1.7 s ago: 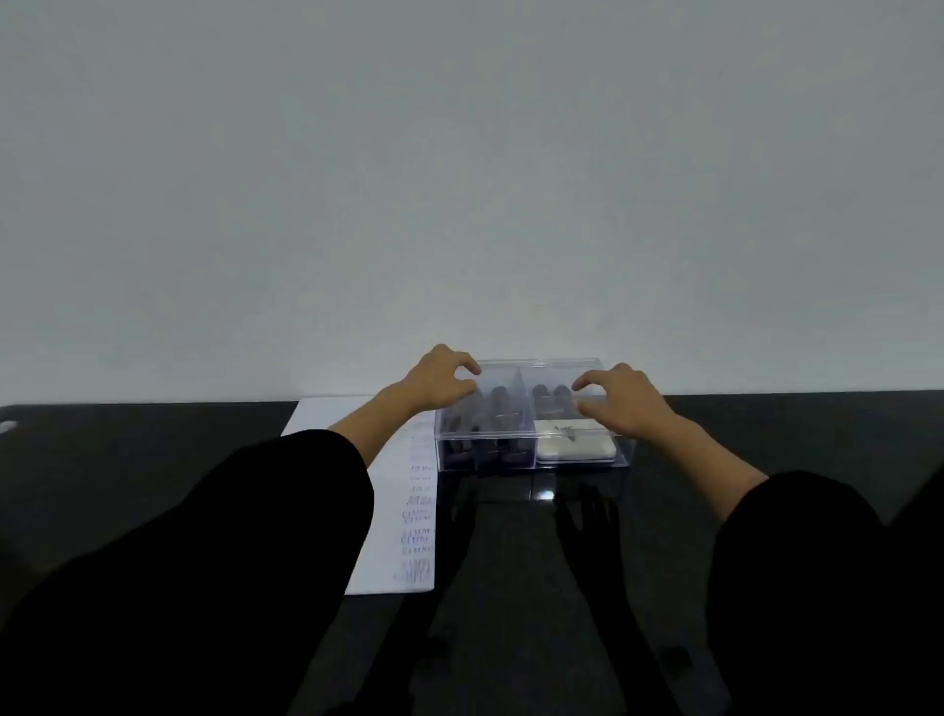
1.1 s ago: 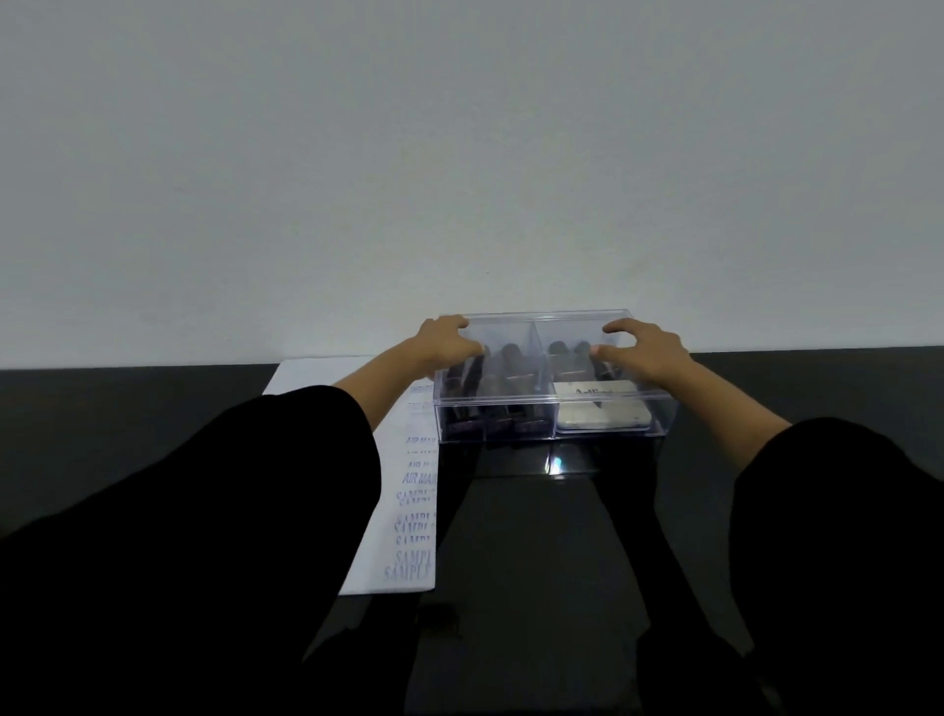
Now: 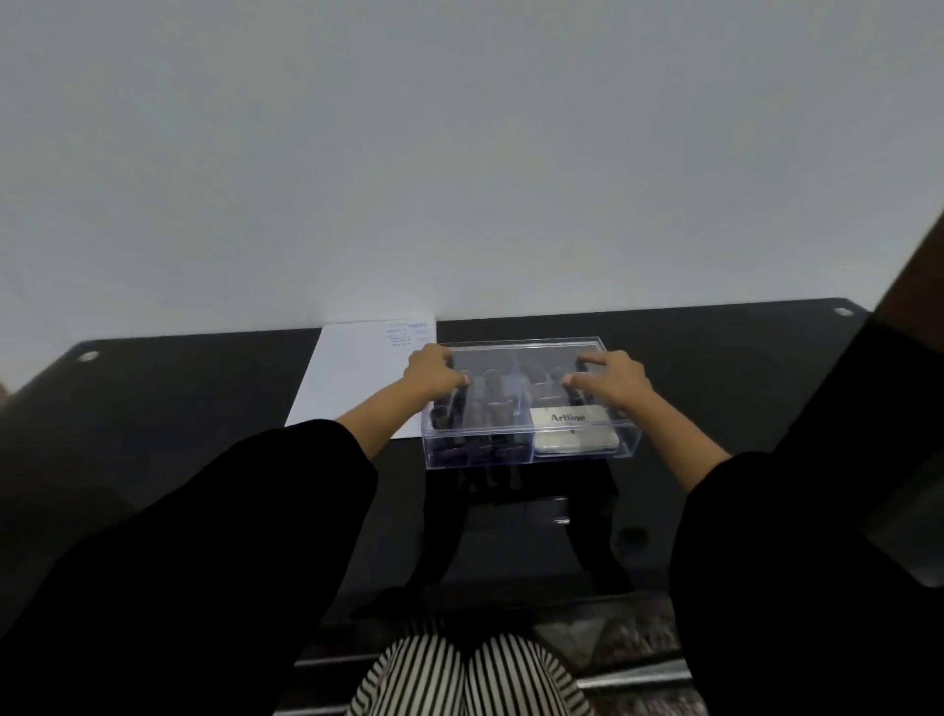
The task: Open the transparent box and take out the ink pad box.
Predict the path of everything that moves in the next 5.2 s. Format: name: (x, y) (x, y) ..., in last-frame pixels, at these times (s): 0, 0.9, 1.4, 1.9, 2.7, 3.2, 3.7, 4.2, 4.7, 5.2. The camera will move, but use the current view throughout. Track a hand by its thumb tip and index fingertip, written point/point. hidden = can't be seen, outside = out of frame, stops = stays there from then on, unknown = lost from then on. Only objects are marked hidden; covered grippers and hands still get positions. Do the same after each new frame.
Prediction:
transparent compartment box: (527, 415) (540, 444) stops
transparent box lid: (527, 384) (541, 413) (543, 402) (534, 320) (520, 346) (518, 355) stops
Artline ink pad tin: (572, 428) (590, 456) stops
left hand: (469, 376)/(463, 367) (479, 406)/(475, 394) (479, 379)/(443, 350) (467, 299)/(446, 287) (468, 331)/(467, 332) (477, 333)/(451, 330) (469, 322)/(465, 325) (361, 309)/(361, 308) (330, 349)/(318, 346) (326, 348)/(310, 349)
right hand: (562, 377)/(574, 359) (581, 407)/(592, 389) (583, 390)/(609, 361) (574, 301)/(595, 274) (552, 333)/(567, 313) (550, 346)/(564, 327) (545, 337)/(564, 317) (454, 317)/(461, 305) (426, 348)/(427, 344) (422, 353)/(425, 356)

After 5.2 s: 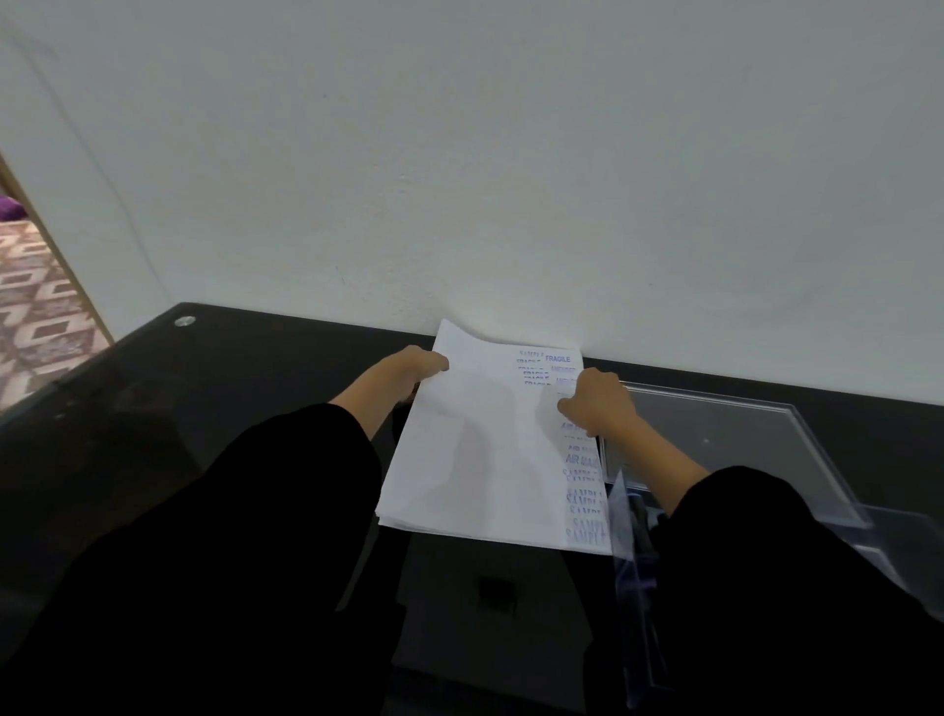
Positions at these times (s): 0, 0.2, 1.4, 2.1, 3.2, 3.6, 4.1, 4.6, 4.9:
white stamped paper sheets: (501, 440) (504, 435) (522, 279) (448, 571) outside outside outside stops
left hand: (444, 370)/(421, 364) (442, 375)/(434, 367) (437, 292)/(438, 261) (335, 473)/(337, 423) (318, 610)/(326, 572) (314, 588)/(326, 563) (638, 530)/(653, 503) (920, 653)/(910, 601) (874, 665)/(872, 590)
right hand: (571, 404)/(575, 410) (568, 404)/(576, 410) (611, 313)/(603, 292) (610, 524)/(596, 471) (550, 658)/(577, 570) (547, 657)/(592, 544) (839, 598)/(842, 526) outside outside

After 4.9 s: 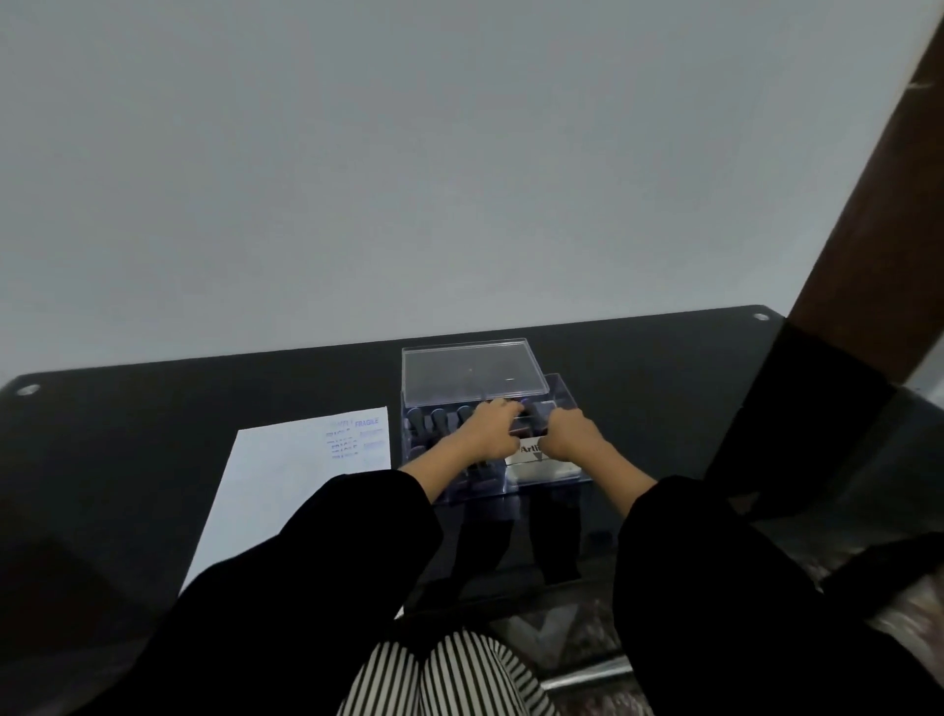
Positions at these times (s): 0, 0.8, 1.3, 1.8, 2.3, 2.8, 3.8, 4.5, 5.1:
Artline ink pad tin: (540, 461) (533, 460) (538, 456) (537, 455) (535, 444) (544, 421) (531, 535) (516, 537) (516, 523)
left hand: (512, 440)/(520, 411) (493, 439)/(513, 408) (492, 439)/(515, 406) (495, 445)/(514, 406) (507, 451)/(517, 410) (535, 464)/(533, 394) (523, 575)/(510, 521) (501, 476)/(507, 470) (479, 457)/(505, 451)
right hand: (548, 438)/(553, 421) (546, 440)/(552, 428) (552, 425)/(559, 414) (561, 429)/(567, 422) (546, 424)/(559, 408) (559, 401)/(570, 383) (547, 516)/(554, 499) (540, 483)/(542, 471) (549, 460)/(542, 451)

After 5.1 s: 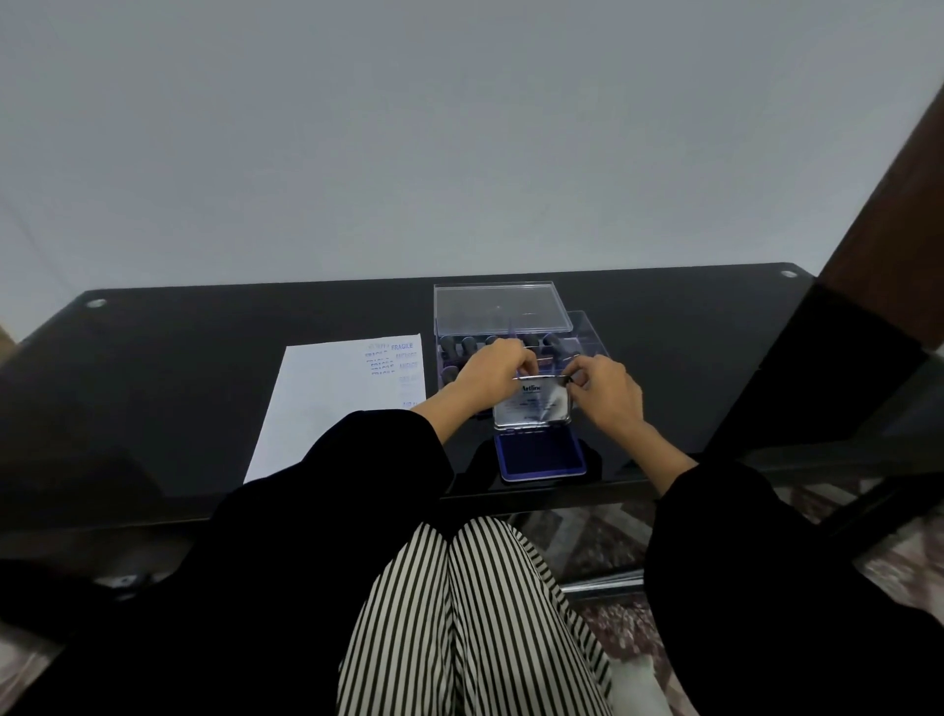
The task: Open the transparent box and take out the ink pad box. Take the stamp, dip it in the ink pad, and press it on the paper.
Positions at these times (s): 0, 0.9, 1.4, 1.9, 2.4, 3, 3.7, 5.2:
black stamp with blue top: (562, 348) (562, 348) (555, 347) (562, 326) (570, 314) (541, 415) (537, 436) (535, 445)
left hand: (508, 373)/(531, 371) (519, 346)/(538, 340) (524, 346)/(528, 332) (515, 333)/(528, 317) (506, 326)/(520, 312) (498, 426)/(513, 407) (506, 479)/(495, 427) (487, 464)/(490, 425)
right hand: (571, 380)/(565, 373) (568, 334)/(561, 332) (545, 342)/(560, 340) (557, 324)/(561, 311) (567, 310)/(572, 294) (534, 418)/(537, 397) (527, 434)/(539, 417) (529, 448)/(537, 446)

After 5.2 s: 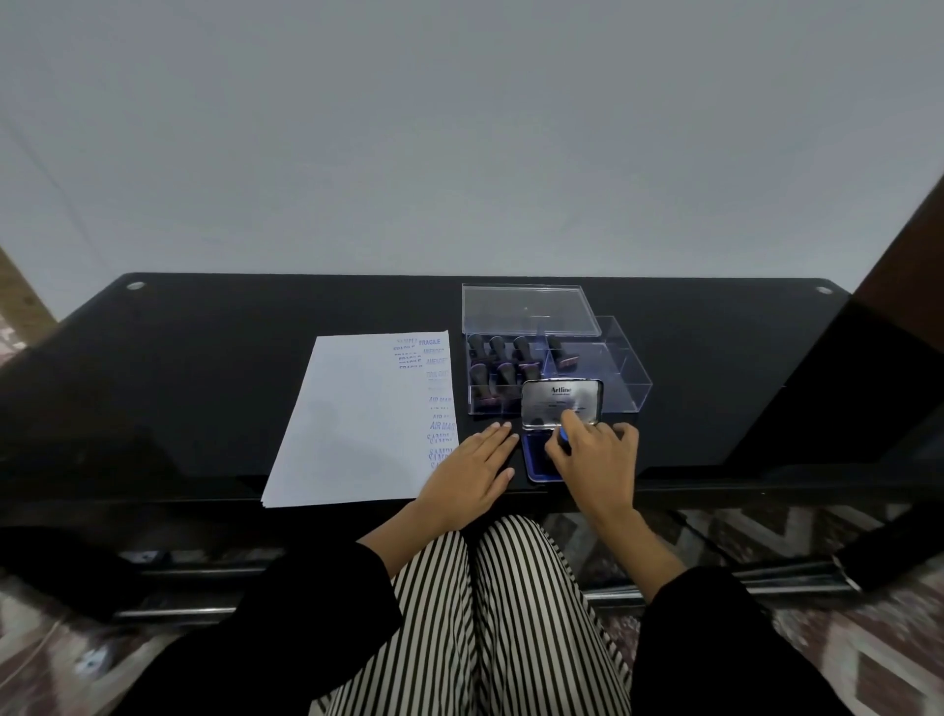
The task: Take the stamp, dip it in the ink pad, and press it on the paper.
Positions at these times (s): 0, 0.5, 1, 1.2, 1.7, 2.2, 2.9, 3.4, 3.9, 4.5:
black stamp with blue top: (563, 446) (562, 439) (560, 437) (560, 432) (560, 430) (558, 433) (558, 427) (469, 335) (411, 348) (407, 359)
left hand: (514, 463)/(518, 424) (517, 463)/(518, 424) (513, 463)/(517, 424) (513, 464)/(516, 424) (512, 463)/(515, 424) (512, 462)/(515, 424) (511, 459)/(515, 423) (381, 342)/(393, 335) (385, 352)/(382, 332) (385, 369)/(381, 346)
right hand: (557, 449)/(565, 447) (556, 445)/(562, 444) (558, 421)/(564, 427) (557, 417)/(562, 424) (554, 414)/(559, 417) (556, 424)/(561, 426) (550, 426)/(556, 430) (461, 313)/(472, 326) (399, 330)/(415, 339) (398, 342)/(413, 349)

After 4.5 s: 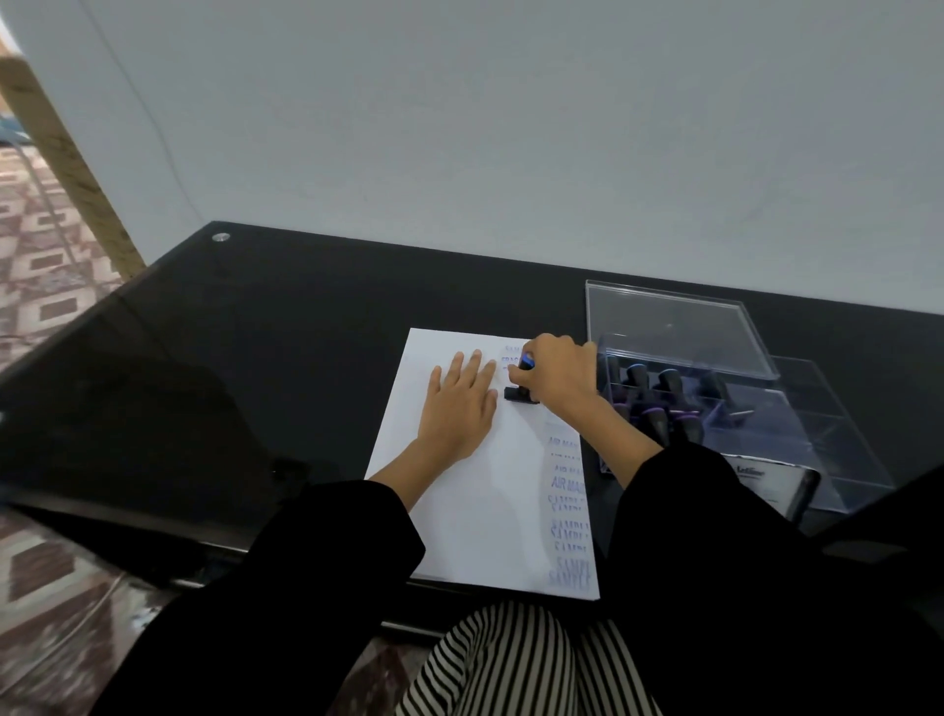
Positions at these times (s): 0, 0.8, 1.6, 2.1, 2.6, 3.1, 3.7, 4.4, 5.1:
black stamp with blue top: (524, 379) (519, 382) (541, 357) (579, 366) (758, 442) (764, 545) (753, 554) (746, 552) (747, 548)
left hand: (491, 386)/(488, 354) (493, 386)/(490, 352) (491, 386)/(486, 355) (499, 380)/(504, 357) (634, 436)/(649, 416) (684, 558)/(692, 501) (672, 563)/(665, 499) stops
right hand: (514, 356)/(533, 368) (521, 354)/(527, 367) (545, 329)/(552, 347) (582, 336)/(593, 360) (755, 408)/(776, 437) (755, 515)/(762, 524) (746, 527)/(753, 543) (735, 541)/(747, 556) (735, 537)/(747, 553)

